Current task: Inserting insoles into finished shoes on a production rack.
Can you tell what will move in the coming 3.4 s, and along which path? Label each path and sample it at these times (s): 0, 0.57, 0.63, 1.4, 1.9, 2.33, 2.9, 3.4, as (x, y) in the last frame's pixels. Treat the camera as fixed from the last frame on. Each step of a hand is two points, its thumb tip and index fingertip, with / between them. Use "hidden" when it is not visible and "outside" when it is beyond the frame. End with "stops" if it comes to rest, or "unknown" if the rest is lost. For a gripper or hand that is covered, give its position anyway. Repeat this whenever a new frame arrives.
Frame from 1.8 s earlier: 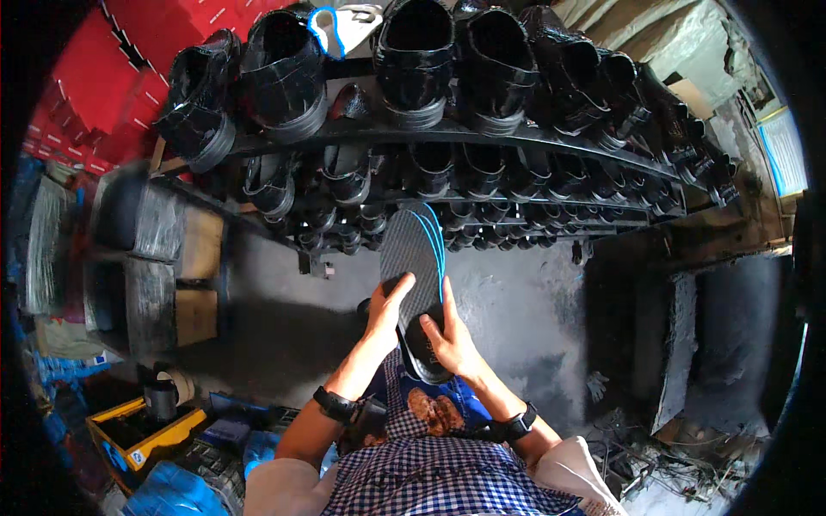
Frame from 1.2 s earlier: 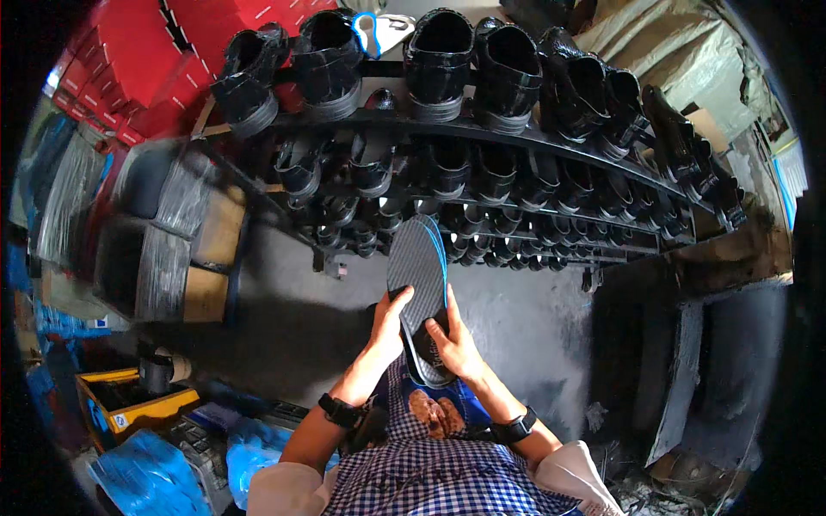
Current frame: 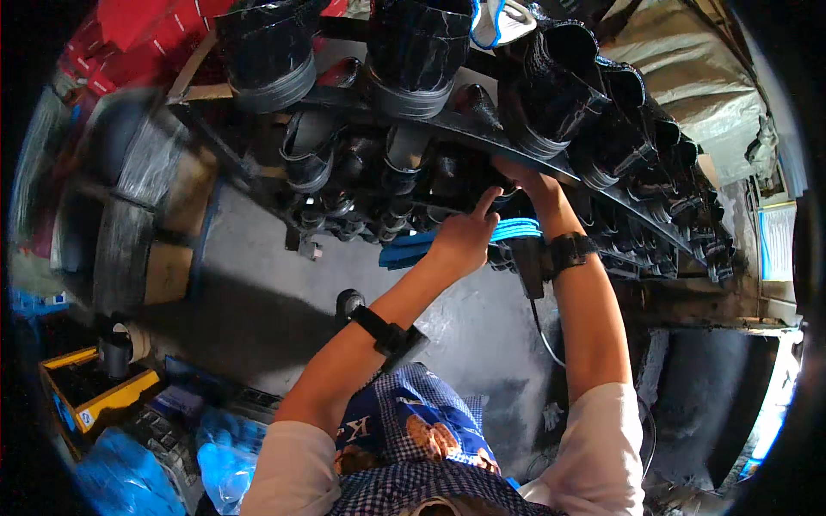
stack of black and blue insoles: (458, 241) (448, 231) (461, 232) (453, 235) (459, 239) (361, 242) (359, 220) (371, 230)
black and blue insole: (506, 184) (521, 190) (537, 188) (534, 225) (535, 213) (472, 212) (457, 180) hidden
left hand: (482, 243)/(495, 218) (459, 234)/(476, 205) (469, 235)/(482, 211) (470, 234)/(481, 214) (469, 237)/(480, 217) (374, 239)/(395, 210) (402, 214)/(418, 174) (406, 230)/(420, 194)
right hand: (500, 155)/(503, 159) (519, 185)/(516, 178) (533, 188)/(530, 181) (547, 242)/(554, 212) (544, 239)/(551, 210) (486, 216)/(475, 225) (447, 160)/(444, 164) (437, 147)/(443, 139)

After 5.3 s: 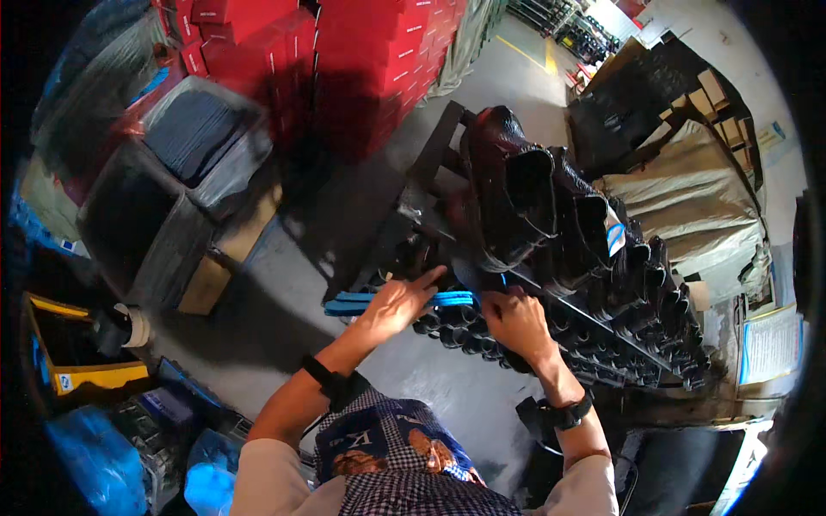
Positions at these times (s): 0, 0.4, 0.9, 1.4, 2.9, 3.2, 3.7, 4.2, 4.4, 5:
stack of black and blue insoles: (400, 303) (404, 307) (410, 309) (434, 333) (510, 355) (485, 362) (506, 356) (546, 381) (550, 397) (544, 400)
black and blue insole: (488, 286) (464, 281) hidden hidden hidden hidden hidden hidden hidden hidden
left hand: (427, 305)/(429, 293) (431, 311)/(442, 290) (429, 306)/(435, 293) (435, 326)/(430, 320) (533, 359)/(536, 344) (523, 357)/(533, 342) (524, 362)/(529, 346) (547, 372)/(535, 368) (538, 373)/(537, 379) (541, 380)/(543, 385)
right hand: (488, 301)/(489, 296) (469, 249)/(468, 238) (461, 261)/(461, 247) (466, 339)/(493, 314) (552, 316)/(550, 300) (550, 317)/(550, 303) (558, 329)/(557, 320) (537, 401)/(568, 385) (550, 413)/(571, 398) (574, 418)/(591, 398)

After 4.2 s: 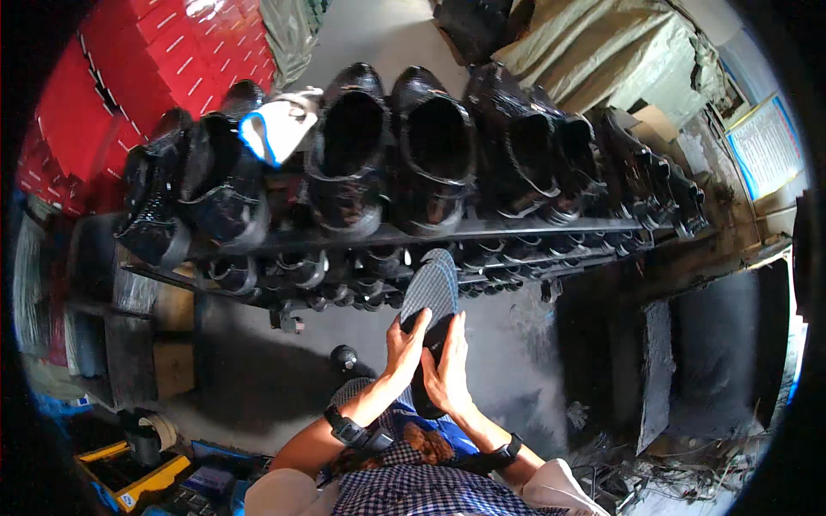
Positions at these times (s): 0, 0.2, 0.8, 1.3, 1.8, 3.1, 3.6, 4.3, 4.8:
stack of black and blue insoles: (430, 322) (458, 336) (455, 342) (464, 310) (445, 302) (538, 296) (560, 292) (545, 283) (546, 290)
black and blue insole: hidden hidden (490, 332) (539, 279) hidden hidden hidden hidden hidden
black and blue insole: hidden hidden hidden hidden hidden (570, 313) (591, 305) (582, 252) hidden
left hand: (424, 313)/(418, 310) (420, 315)/(439, 319) (430, 322)/(447, 323) (486, 293)/(476, 291) (477, 287)/(468, 283) (539, 304)/(540, 307) (558, 298)/(560, 307) (558, 259)/(554, 245) (554, 265)/(554, 255)
right hand: (427, 352)/(459, 318) (464, 357)/(489, 326) (506, 351)/(522, 315) (528, 272)/(524, 255) (461, 221)/(457, 215) (561, 337)/(587, 297) (587, 326)/(598, 286) (565, 231)/(567, 229) (537, 238)/(534, 233)

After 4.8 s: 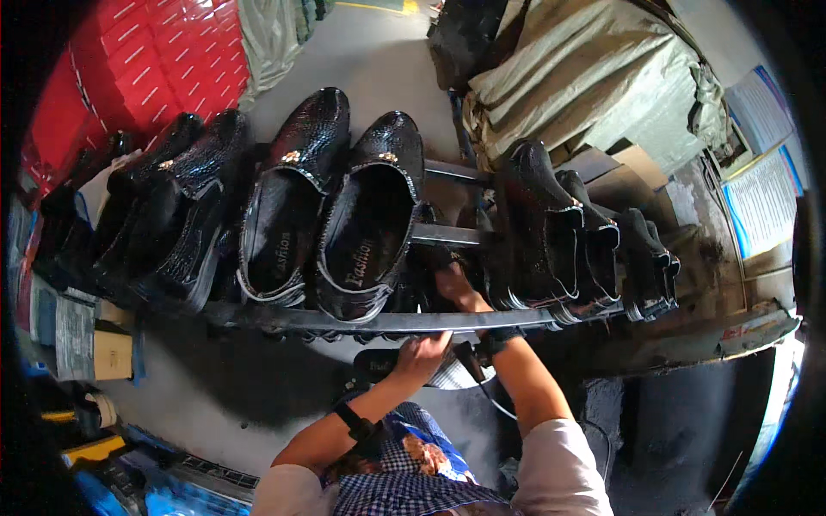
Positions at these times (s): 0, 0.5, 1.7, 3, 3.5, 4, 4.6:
stack of black and blue insoles: (423, 368) (449, 371) (590, 337) hidden hidden hidden hidden
left hand: (442, 340)/(443, 328) (447, 352)/(434, 335) (535, 318)/(531, 313) (540, 322)/(530, 323) (529, 329)/(531, 322) (466, 381)/(467, 371) (357, 446)/(358, 446)
right hand: (443, 298)/(443, 291) (508, 321)/(507, 312) (585, 330)/(584, 324) (521, 291)/(523, 285) (533, 306)/(534, 295) (523, 297)/(521, 288) (497, 386)/(491, 380)

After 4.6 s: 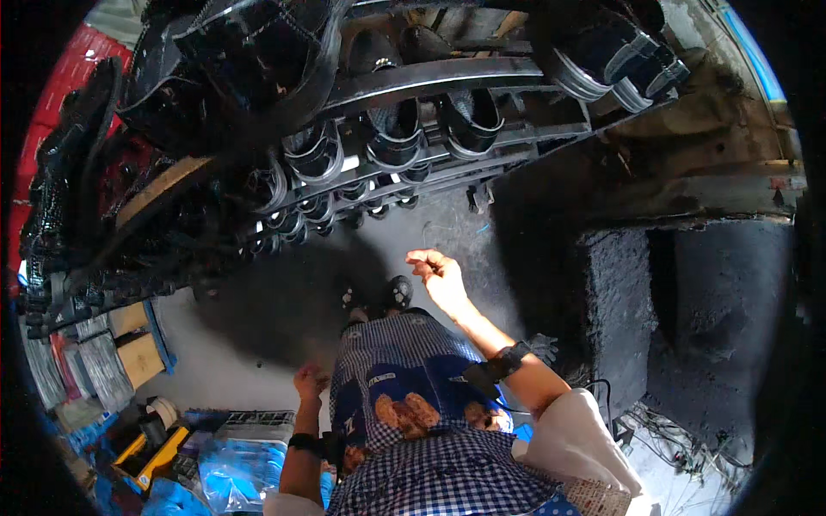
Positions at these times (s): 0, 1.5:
left hand: (310, 362)/(314, 362) (344, 378)/(347, 375)
right hand: (420, 263)/(409, 255) (452, 165)/(453, 167)

